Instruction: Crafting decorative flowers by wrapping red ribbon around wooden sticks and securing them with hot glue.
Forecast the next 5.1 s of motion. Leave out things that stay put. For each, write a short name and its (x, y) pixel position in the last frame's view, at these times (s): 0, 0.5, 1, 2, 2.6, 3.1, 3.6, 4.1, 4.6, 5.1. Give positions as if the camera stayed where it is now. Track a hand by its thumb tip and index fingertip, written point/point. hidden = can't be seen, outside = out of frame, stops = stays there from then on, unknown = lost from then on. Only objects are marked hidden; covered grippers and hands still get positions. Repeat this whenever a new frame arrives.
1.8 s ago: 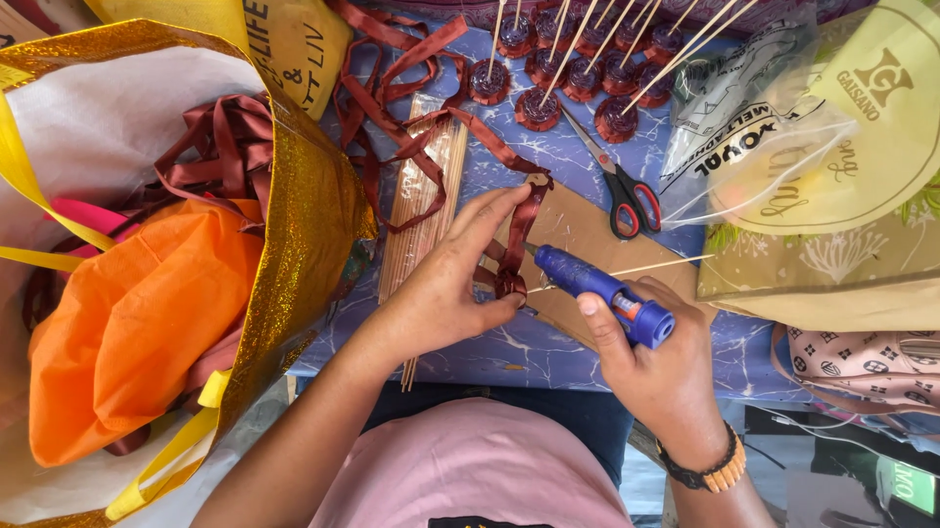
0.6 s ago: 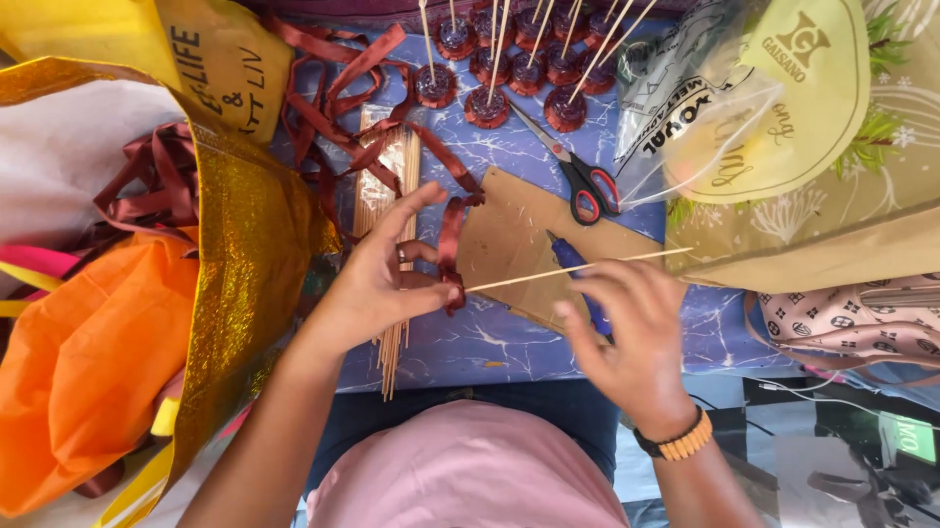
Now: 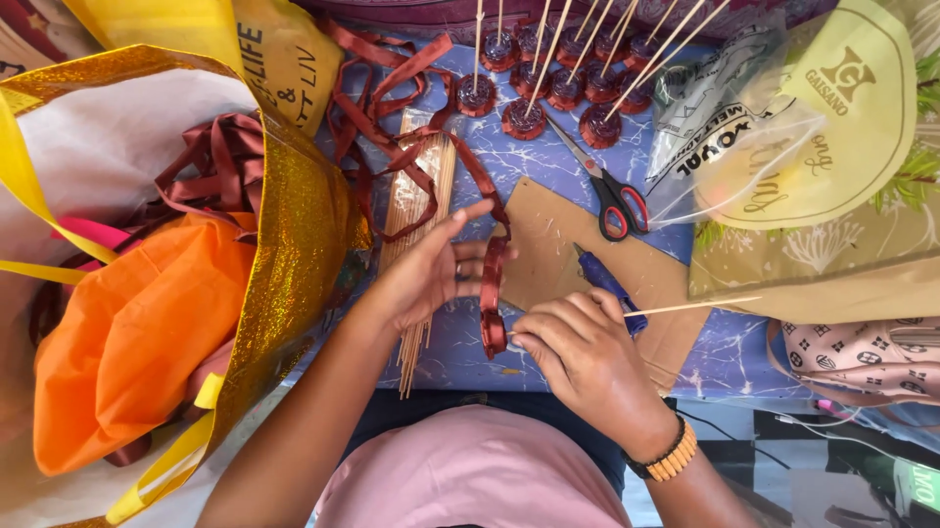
red ribbon flower on a wooden stick: (493, 333) (494, 284) (505, 243) (507, 241) (472, 312) (412, 335) (444, 341) (457, 342) (488, 263) (465, 244)
left hand: (459, 216)/(496, 205) (476, 173)/(516, 122) (487, 225)/(540, 157) (516, 267)/(532, 174) (474, 328)/(507, 277) (421, 354)/(436, 305) (454, 363)/(464, 269) (458, 363)/(473, 259) (488, 278)/(510, 148) (466, 259)/(450, 147)
right hand: (519, 336)/(518, 334) (518, 282)/(522, 286) (525, 235)/(525, 243) (545, 226)/(541, 244) (563, 163)/(568, 144) (571, 165)/(550, 157) (485, 186)/(483, 192) (476, 222)/(481, 186) (614, 127)/(619, 108) (594, 317)/(614, 300)

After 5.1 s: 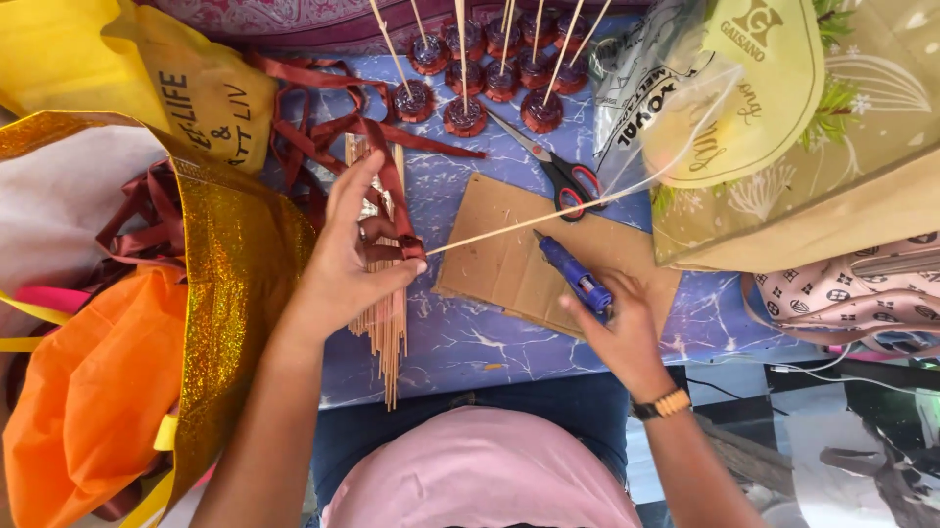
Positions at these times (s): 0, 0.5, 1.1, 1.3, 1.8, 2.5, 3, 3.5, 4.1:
blue hot glue gun: (576, 276) (569, 279) (514, 212) (509, 214) (503, 258) (481, 302) (589, 275) (598, 282) (598, 282)
red ribbon flower on a wooden stick: (413, 251) (437, 279) (437, 298) (437, 298) (434, 293) (433, 292) (387, 268) (451, 305) (459, 342)
left hand: (418, 265)/(379, 159) (441, 290)/(427, 186) (446, 314)/(441, 204) (446, 314)/(442, 206) (441, 310)/(435, 196) (442, 309)/(441, 200) (390, 286)/(341, 179) (460, 328)/(424, 213) (380, 233)/(383, 187)
right hand: (564, 301)/(582, 281) (566, 292)/(585, 297) (515, 219)/(544, 258) (507, 216)/(538, 254) (507, 265)/(536, 280) (474, 310)/(506, 314) (583, 294)/(597, 290) (472, 316)/(469, 303) (481, 330)/(479, 339)

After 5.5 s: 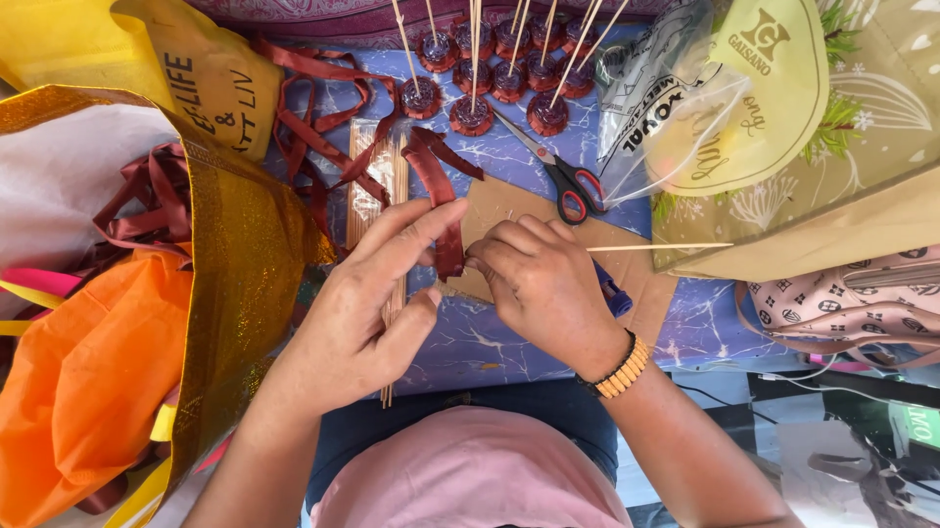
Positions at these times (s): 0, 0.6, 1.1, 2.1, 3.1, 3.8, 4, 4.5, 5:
red ribbon flower on a wooden stick: (449, 258) (449, 276) (453, 279) (389, 272) (397, 271) (454, 271) (452, 273) (443, 273) (439, 275)
translucent white glue stick: hidden hidden hidden hidden (696, 248) (792, 376) (774, 388) (783, 360) (747, 359)
left hand: (427, 292)/(462, 206) (426, 298)/(456, 214) (449, 305)/(470, 223) (391, 279)/(370, 218) (400, 279)/(380, 220) (457, 278)/(451, 223) (453, 279)/(449, 225) (446, 280)/(439, 226) (441, 281)/(432, 226)
right hand: (490, 262)/(475, 261) (493, 270)/(479, 272) (495, 272)/(482, 272) (650, 158)/(646, 164) (684, 247)/(685, 242) (653, 338)/(661, 330) (641, 345)/(646, 340) (653, 329)/(653, 329) (639, 325)/(636, 348)

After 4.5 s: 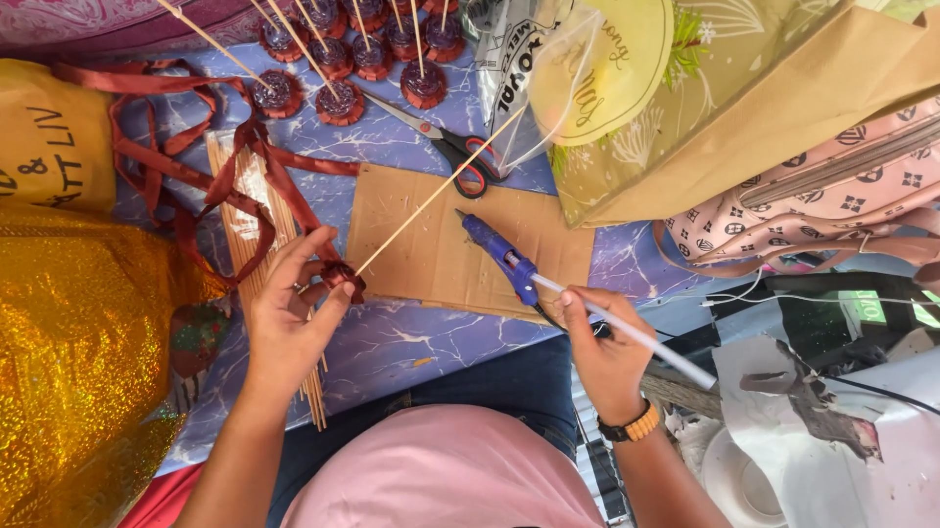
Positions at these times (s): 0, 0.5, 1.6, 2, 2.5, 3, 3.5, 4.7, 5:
red ribbon flower on a wooden stick: (344, 280) (338, 284) (479, 226) (557, 263) (577, 288) (378, 317) (296, 313) (329, 292) (299, 287)
translucent white glue stick: (624, 330) (605, 330) (514, 363) (493, 377) (480, 388) (421, 415) stops
left hand: (349, 287)/(325, 232) (344, 289)/(317, 234) (489, 235)/(492, 179) (567, 267)/(590, 211) (584, 290)/(618, 231) (398, 333)/(386, 247) (307, 333)/(280, 253) (331, 307)/(305, 234) (319, 301)/(279, 214)
right hand: (569, 292)/(569, 292) (558, 290)/(561, 313) (558, 306)/(567, 297) (597, 342)/(588, 340) (619, 344)/(603, 365) (486, 377)/(491, 394) (312, 337)/(319, 307) (337, 294)/(341, 274) (331, 334)/(339, 295)

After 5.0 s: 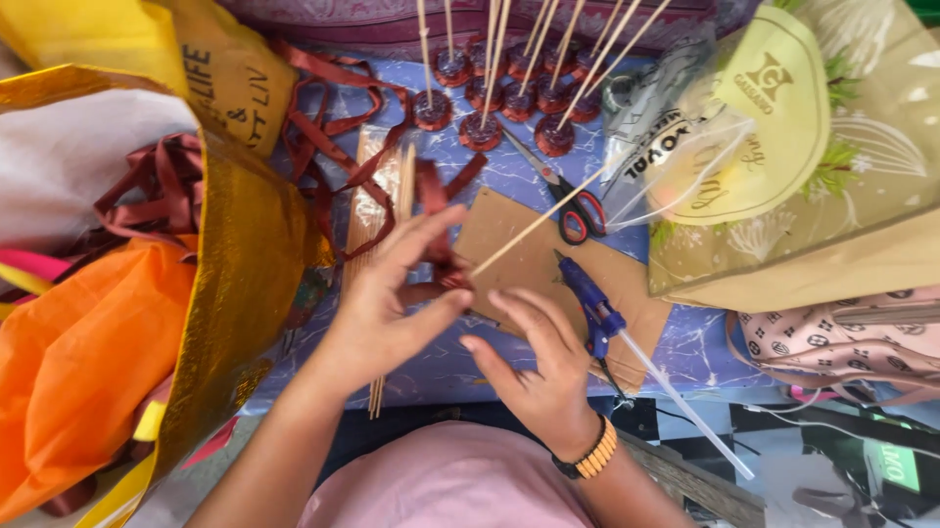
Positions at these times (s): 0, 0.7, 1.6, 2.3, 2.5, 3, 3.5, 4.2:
blue hot glue gun: (590, 299) (588, 302) (519, 310) (489, 278) (516, 286) (563, 278) (544, 299) (521, 284)
red ribbon flower on a wooden stick: (455, 280) (407, 292) (412, 308) (402, 329) (433, 333) (461, 319) (454, 330) (456, 346)
translucent white glue stick: (686, 403) (691, 414) (678, 405) (632, 392) (650, 412) (697, 395) (738, 394) (722, 360)
left hand: (466, 297)/(461, 213) (420, 298)/(428, 243) (420, 314)/(406, 232) (410, 330)/(395, 213) (432, 326)/(411, 220) (465, 335)/(448, 222) (458, 349)/(442, 211) (459, 362)/(452, 219)
right hand: (470, 330)/(493, 297) (572, 304)/(584, 313) (511, 316)/(528, 327) (474, 298)/(486, 282) (498, 304)/(508, 294) (528, 295)/(542, 291) (540, 300)/(547, 315) (517, 282)/(545, 315)

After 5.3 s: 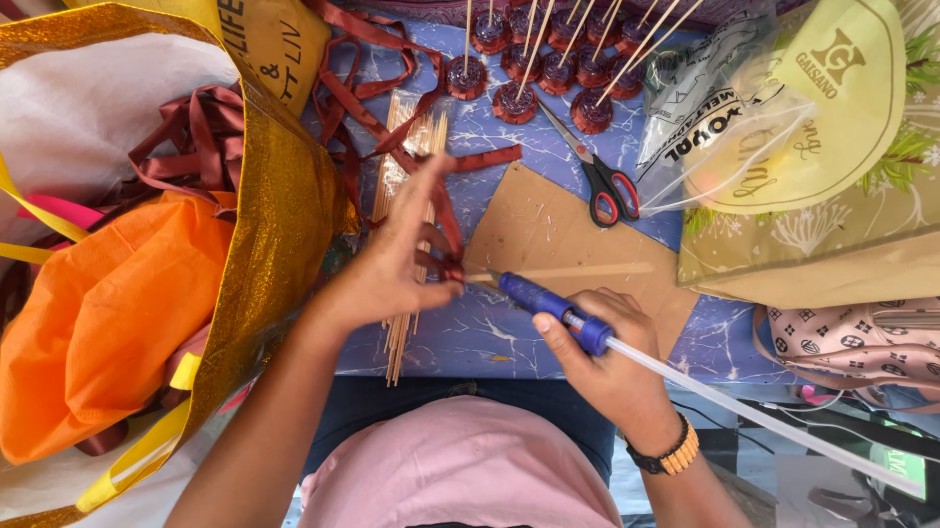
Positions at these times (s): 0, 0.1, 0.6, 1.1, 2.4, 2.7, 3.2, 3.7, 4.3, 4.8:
blue hot glue gun: (554, 309) (568, 299) (594, 239) (600, 228) stops
red ribbon flower on a wooden stick: (452, 274) (427, 246) (437, 247) (484, 282) (491, 293) (496, 284) (501, 289) (507, 286) (492, 268) (490, 267)
translucent white glue stick: (761, 422) (757, 401) (682, 337) (687, 343) stops
left hand: (453, 287)/(438, 146) (429, 255)/(392, 114) (444, 255)/(386, 116) (491, 292)/(462, 143) (481, 247)/(514, 149) (494, 307)/(542, 184) (509, 326)/(553, 237) (511, 309)/(539, 238) (498, 285)/(508, 217) (470, 279)/(469, 233)
right hand: (540, 315)/(565, 336) (555, 305)/(578, 328) (572, 270)/(629, 261) (508, 293)/(511, 287) (515, 289)/(518, 295) (536, 279)/(523, 292) (539, 278)/(531, 287) (540, 276)/(537, 292) (525, 270)/(525, 270) (544, 292)/(541, 284)

